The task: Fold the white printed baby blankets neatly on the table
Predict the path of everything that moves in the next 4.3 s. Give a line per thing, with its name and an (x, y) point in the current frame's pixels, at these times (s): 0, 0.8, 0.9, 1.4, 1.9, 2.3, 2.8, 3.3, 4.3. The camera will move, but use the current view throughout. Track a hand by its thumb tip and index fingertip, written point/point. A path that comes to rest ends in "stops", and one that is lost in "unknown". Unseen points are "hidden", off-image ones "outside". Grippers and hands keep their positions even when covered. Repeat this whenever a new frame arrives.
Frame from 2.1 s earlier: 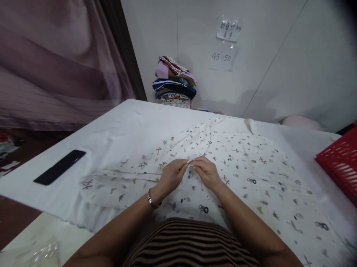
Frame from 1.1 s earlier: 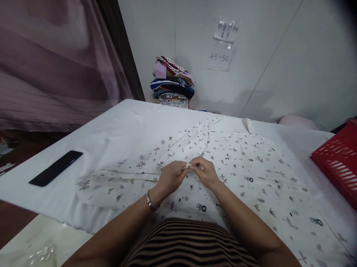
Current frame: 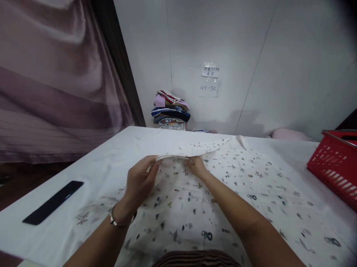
white printed baby blanket: (201, 200) (209, 196) (207, 198) (206, 199) (205, 199) (205, 198) (205, 198) (202, 199) (203, 206)
left hand: (159, 162)/(161, 160) (128, 159)/(130, 157) (124, 164)/(124, 161) (121, 174)/(119, 170) (119, 177)/(116, 170) (119, 178)/(114, 170) (119, 179)/(116, 171) (111, 157)/(111, 154) (192, 184)/(193, 177)
right hand: (188, 162)/(184, 156) (213, 174)/(211, 178) (209, 172)/(206, 172) (207, 168)/(204, 158) (206, 167)/(204, 163) (204, 168)/(203, 160) (205, 165)/(205, 166) (205, 162)/(207, 164) (191, 184)/(189, 183)

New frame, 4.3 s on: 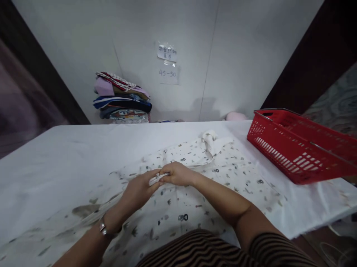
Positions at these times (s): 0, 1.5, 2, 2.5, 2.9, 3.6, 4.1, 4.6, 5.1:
white printed baby blanket: (176, 197) (160, 195) (164, 198) (160, 205) (158, 208) (153, 212) (153, 210) (150, 211) (149, 213)
right hand: (161, 180)/(159, 180) (219, 159)/(218, 158) (218, 156)/(209, 151) (194, 192)/(190, 187) (194, 188)/(188, 189) (190, 186)/(190, 187) (190, 186)/(193, 188) (195, 164)/(199, 168) (197, 161)/(200, 161)

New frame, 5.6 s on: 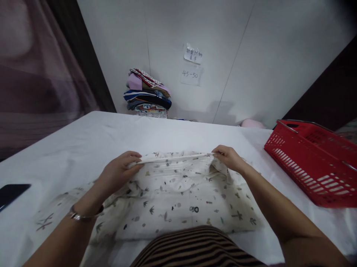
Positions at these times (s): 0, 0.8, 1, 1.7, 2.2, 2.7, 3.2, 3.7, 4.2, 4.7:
white printed baby blanket: (170, 194) (192, 185) (192, 185) (187, 187) (185, 190) (186, 190) (186, 191) (186, 191) (191, 187) (189, 189)
left hand: (143, 163)/(142, 165) (188, 167)/(186, 169) (181, 163)/(180, 164) (172, 178)/(169, 182) (173, 184)/(170, 189) (173, 182)/(171, 185) (172, 180)/(171, 181) (174, 179)/(173, 180) (170, 169)/(168, 170) (173, 174)/(171, 175)
right hand: (214, 154)/(212, 155) (194, 169)/(188, 165) (206, 171)/(200, 160) (236, 174)/(229, 170) (221, 161)/(219, 162) (234, 155)/(231, 152) (245, 181)/(238, 179) (243, 184)/(239, 183) (249, 152)/(244, 151) (247, 192)/(241, 188)

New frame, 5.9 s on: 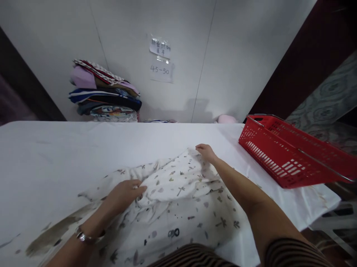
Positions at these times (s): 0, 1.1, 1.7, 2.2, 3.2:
right hand: (196, 150)/(195, 149) (189, 154)/(189, 152) (189, 152)/(188, 151) (189, 148)/(189, 148) (202, 127)/(205, 129)

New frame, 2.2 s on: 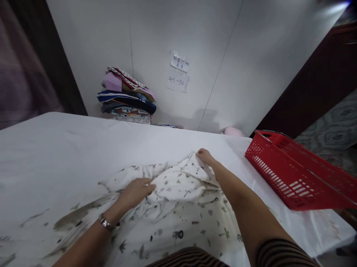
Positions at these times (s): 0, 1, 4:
white printed baby blanket: (165, 211) (173, 209) (185, 88)
left hand: (154, 185)/(147, 192) (159, 186)/(150, 192) (70, 25)/(70, 29)
right hand: (197, 155)/(196, 154) (214, 136)/(215, 138) unknown

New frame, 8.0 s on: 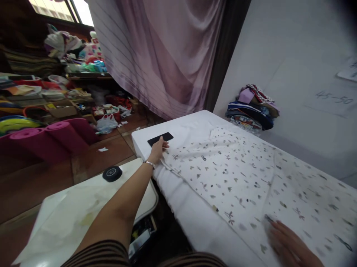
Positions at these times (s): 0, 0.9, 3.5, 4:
left hand: (161, 135)/(168, 145) (165, 159)/(163, 157) (213, 121)/(211, 118) (205, 125)/(204, 123)
right hand: (280, 249)/(270, 231) (216, 210)/(209, 201) unknown

